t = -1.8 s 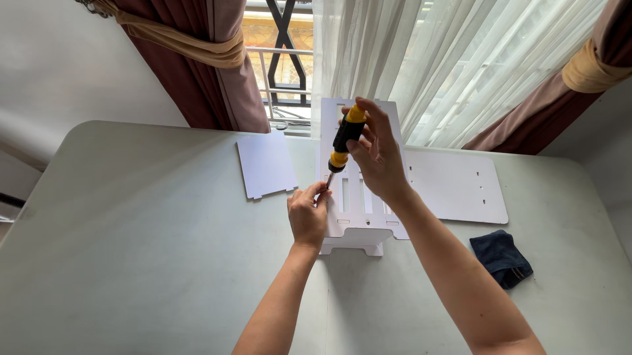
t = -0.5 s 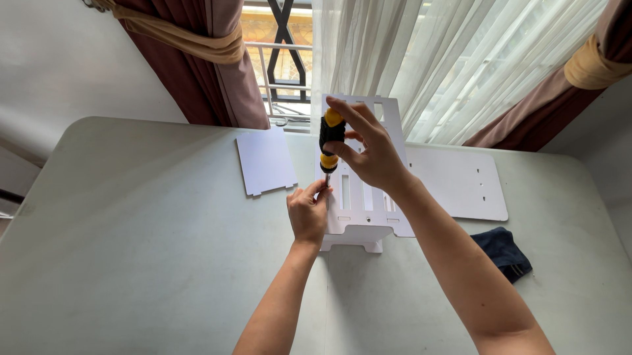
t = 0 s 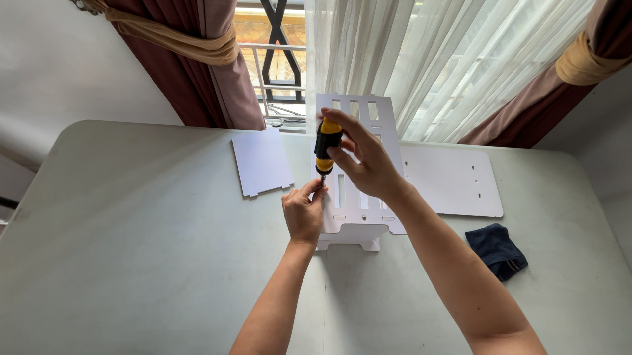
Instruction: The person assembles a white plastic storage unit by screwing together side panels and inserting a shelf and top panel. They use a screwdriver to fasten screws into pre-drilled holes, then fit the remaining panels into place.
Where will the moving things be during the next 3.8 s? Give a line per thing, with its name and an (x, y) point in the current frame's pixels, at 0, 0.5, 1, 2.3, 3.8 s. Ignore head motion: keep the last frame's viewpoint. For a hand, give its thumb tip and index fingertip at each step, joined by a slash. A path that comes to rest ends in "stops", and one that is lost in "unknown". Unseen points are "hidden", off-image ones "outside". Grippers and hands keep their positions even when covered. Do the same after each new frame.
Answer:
right hand: (327, 151)/(324, 111) (319, 156)/(326, 115) (324, 148)/(323, 112) (321, 154)/(324, 120) (318, 157)/(317, 129)

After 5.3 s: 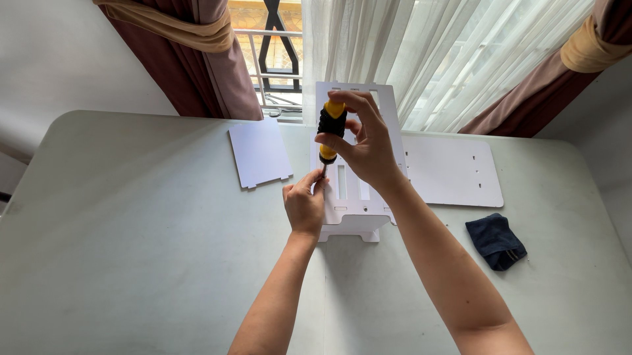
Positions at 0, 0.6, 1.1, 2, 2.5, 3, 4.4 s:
yellow and black screwdriver: (331, 130) (322, 139) (330, 137) (326, 135) (333, 135) (341, 139) (354, 170)
white slotted plastic storage unit: (358, 169) (358, 169) (358, 169) (358, 169) (358, 169) (358, 169) (372, 190)
small metal screw: (323, 177) (322, 179) (322, 180) (323, 180) (322, 179) (324, 179) (341, 213)
left hand: (326, 178)/(322, 173) (326, 178)/(322, 172) (326, 178)/(322, 172) (326, 178)/(322, 172) (326, 179)/(322, 173) (328, 183)/(324, 171) (338, 231)/(330, 209)
right hand: (320, 138)/(331, 96) (318, 145)/(315, 109) (315, 143)/(323, 103) (324, 143)/(320, 100) (329, 140)/(329, 95) (330, 143)/(340, 103) (364, 174)/(355, 132)

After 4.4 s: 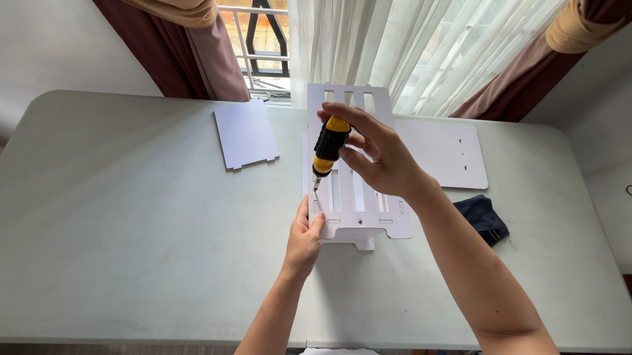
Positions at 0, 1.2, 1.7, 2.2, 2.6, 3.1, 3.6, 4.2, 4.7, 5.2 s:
left hand: (321, 213)/(314, 192) (321, 215)/(311, 193) (324, 214)/(315, 193) (324, 212)/(314, 191) (325, 212)/(313, 192) (327, 212)/(313, 194) (328, 211)/(313, 193) (328, 210)/(312, 194) (333, 209)/(317, 187) (334, 207)/(316, 187)
right hand: (340, 153)/(328, 109) (327, 147)/(323, 103) (317, 163)/(311, 123) (326, 154)/(321, 110) (335, 148)/(327, 109) (327, 150)/(321, 111) (327, 156)/(323, 114) (336, 148)/(332, 113) (332, 152)/(331, 118) (336, 147)/(333, 117)

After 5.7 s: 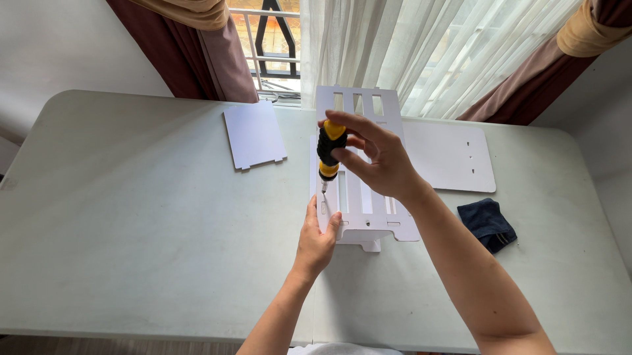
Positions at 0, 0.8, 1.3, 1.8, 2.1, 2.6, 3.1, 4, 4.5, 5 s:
right hand: (334, 155)/(329, 117) (326, 161)/(321, 131) (330, 157)/(326, 127) (336, 154)/(326, 117) (332, 159)/(328, 123) (334, 155)/(336, 123) (338, 150)/(330, 117) (332, 157)/(328, 127) (331, 161)/(332, 132) (337, 159)/(336, 135)

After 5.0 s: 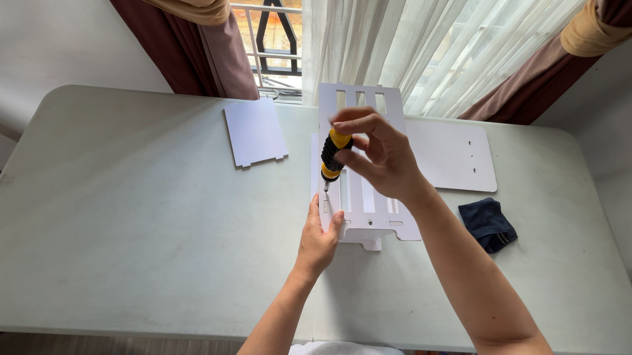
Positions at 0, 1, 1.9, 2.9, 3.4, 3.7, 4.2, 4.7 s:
right hand: (339, 157)/(339, 133) (340, 153)/(340, 125) (338, 157)/(335, 112) (347, 146)/(344, 102) (342, 148)/(341, 111) (344, 154)/(338, 114) (347, 148)/(343, 111) (343, 153)/(341, 112)

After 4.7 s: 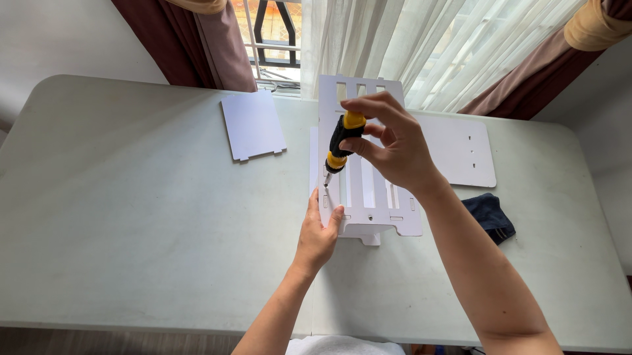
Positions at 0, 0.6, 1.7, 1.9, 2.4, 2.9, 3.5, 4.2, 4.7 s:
right hand: (343, 146)/(341, 104) (345, 146)/(339, 104) (336, 153)/(334, 110) (345, 147)/(341, 108) (339, 146)/(333, 102) (338, 145)/(338, 98) (345, 143)/(342, 95) (351, 136)/(349, 87) (349, 144)/(344, 96)

